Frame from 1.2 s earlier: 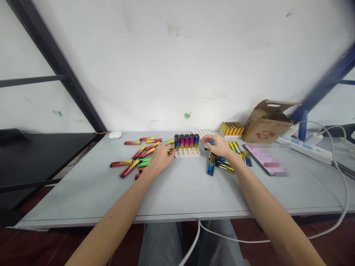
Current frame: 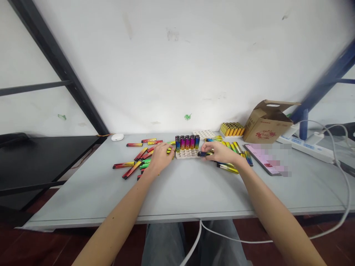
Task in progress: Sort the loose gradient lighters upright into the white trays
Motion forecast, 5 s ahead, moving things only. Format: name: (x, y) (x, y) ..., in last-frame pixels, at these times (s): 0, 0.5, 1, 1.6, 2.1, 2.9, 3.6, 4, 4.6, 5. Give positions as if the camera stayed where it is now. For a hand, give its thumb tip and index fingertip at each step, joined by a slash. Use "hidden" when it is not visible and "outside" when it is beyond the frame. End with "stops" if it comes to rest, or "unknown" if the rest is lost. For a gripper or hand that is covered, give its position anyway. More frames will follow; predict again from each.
blue-yellow gradient lighter: (205, 154) (208, 143) (209, 139) (213, 138) (214, 142) (213, 144) (208, 145) (206, 145) (198, 144) (188, 147)
right hand: (204, 159)/(203, 154) (203, 141)/(199, 140) (205, 138)/(201, 137) (207, 136)/(206, 135) (215, 130)/(210, 140) (212, 134)/(213, 144) (207, 137)/(208, 147) (209, 134)/(204, 145) (196, 143)/(193, 142) (188, 150)/(185, 144)

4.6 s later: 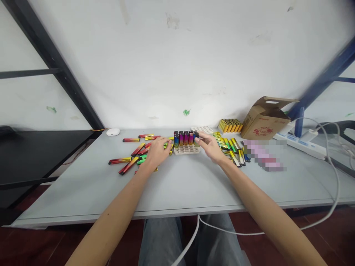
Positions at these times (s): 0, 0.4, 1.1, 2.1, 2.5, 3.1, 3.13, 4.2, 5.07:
blue-yellow gradient lighter: (197, 139) (186, 143) (184, 141) stops
right hand: (195, 139)/(191, 138) (186, 145)/(183, 140) (188, 143)/(183, 137) (213, 139)/(210, 134) (212, 138)/(210, 135) (209, 130)/(210, 129) (208, 131)/(209, 129) (206, 129)/(203, 135) (204, 135)/(204, 141)

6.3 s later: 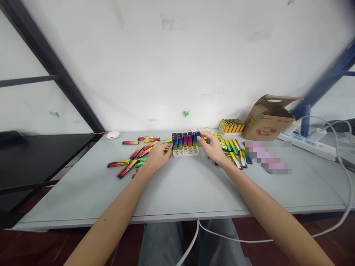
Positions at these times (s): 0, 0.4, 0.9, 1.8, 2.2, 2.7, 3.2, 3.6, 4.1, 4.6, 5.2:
blue-yellow gradient lighter: hidden hidden hidden hidden (212, 140) (212, 138) (202, 140) (186, 149) (166, 144) (164, 146) (167, 147)
left hand: (171, 148)/(172, 150) (171, 147)/(172, 150) (171, 148)/(172, 150) (171, 148)/(172, 150) (171, 147)/(172, 150) (170, 148)/(172, 149) (178, 151)/(180, 153) (189, 157)/(188, 158) (174, 141)/(174, 144) (165, 137)/(165, 148) (167, 141)/(168, 148)
right hand: (198, 137)/(197, 138) (197, 142)/(194, 139) (198, 143)/(195, 138) (220, 139)/(214, 128) (212, 140)/(210, 140) (212, 137)/(212, 137) (205, 136)/(203, 132) (196, 145)/(191, 141) (215, 128)/(211, 129) (213, 128)/(209, 132) (215, 126)/(209, 132)

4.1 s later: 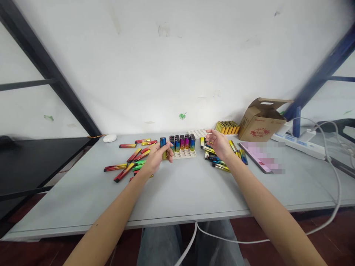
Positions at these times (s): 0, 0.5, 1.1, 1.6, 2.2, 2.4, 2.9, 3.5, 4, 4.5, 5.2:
blue-yellow gradient lighter: (164, 147) (162, 149) (164, 150) (167, 151) (171, 150) (172, 150) (179, 153) (188, 144) (185, 146) (183, 145) (182, 144)
left hand: (171, 144)/(171, 147) (162, 140)/(163, 151) (164, 144)/(166, 150) (167, 145)/(168, 153) (172, 146)/(175, 147) (174, 145)/(174, 147) (187, 157)/(187, 158) (184, 153)/(182, 147) (168, 147)/(171, 146) stops
right hand: (211, 130)/(208, 132) (209, 131)/(205, 134) (212, 129)/(205, 135) (209, 130)/(203, 136) (210, 130)/(206, 135) (207, 132)/(203, 137) (186, 151)/(183, 146) (193, 141)/(195, 137) (188, 149)/(187, 146) (190, 147)/(185, 141) (210, 145)/(208, 145)

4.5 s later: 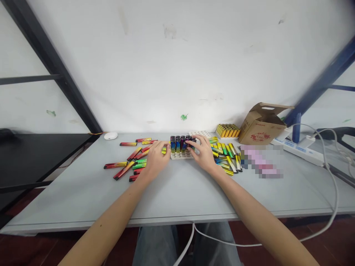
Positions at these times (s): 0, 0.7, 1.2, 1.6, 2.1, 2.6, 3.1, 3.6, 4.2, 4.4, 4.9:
blue-yellow gradient lighter: hidden (210, 142) (211, 140) (210, 139) (211, 140) (210, 143) (209, 143) (206, 142) (197, 145) (191, 146) (189, 145)
left hand: (168, 146)/(171, 147) (168, 147)/(171, 148) (169, 148)/(171, 149) (170, 147)/(172, 149) (170, 148)/(172, 142) (171, 149)/(173, 146) (171, 149)/(173, 146) (171, 150)/(174, 142) (166, 144)/(167, 142) (163, 144)/(164, 141) (170, 149)/(169, 142)
right hand: (190, 148)/(186, 142) (210, 147)/(208, 147) (209, 140)/(210, 140) (205, 137)/(207, 136) (211, 135)/(208, 140) (209, 136)/(210, 144) (208, 136)/(208, 144) (207, 134)/(203, 138) (194, 146)/(192, 143) (192, 149)/(189, 145) (195, 146)/(190, 140)

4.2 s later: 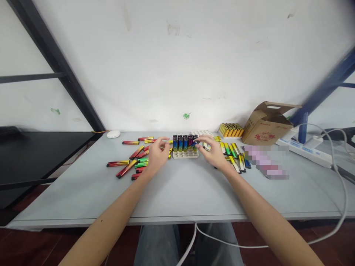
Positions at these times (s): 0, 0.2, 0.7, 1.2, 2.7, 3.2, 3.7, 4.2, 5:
blue-yellow gradient lighter: (200, 144) (194, 145) (191, 144) stops
silver-gold gradient lighter: hidden hidden hidden hidden hidden (211, 145) (210, 149) (195, 149) (169, 147)
left hand: (168, 143)/(170, 141) (165, 142)/(167, 140) (173, 148)/(171, 141) (178, 159)/(174, 150) (172, 152)/(173, 148) (173, 152)/(173, 148) (170, 148)/(172, 148) (190, 160)/(189, 152) (175, 142)/(174, 148)
right hand: (197, 145)/(195, 142) (195, 148)/(192, 144) (197, 145)/(193, 139) (197, 149)/(199, 139) (218, 145)/(209, 138) (207, 144)/(206, 143) (207, 140)/(208, 141) (198, 143)/(197, 141) (208, 135)/(204, 141)

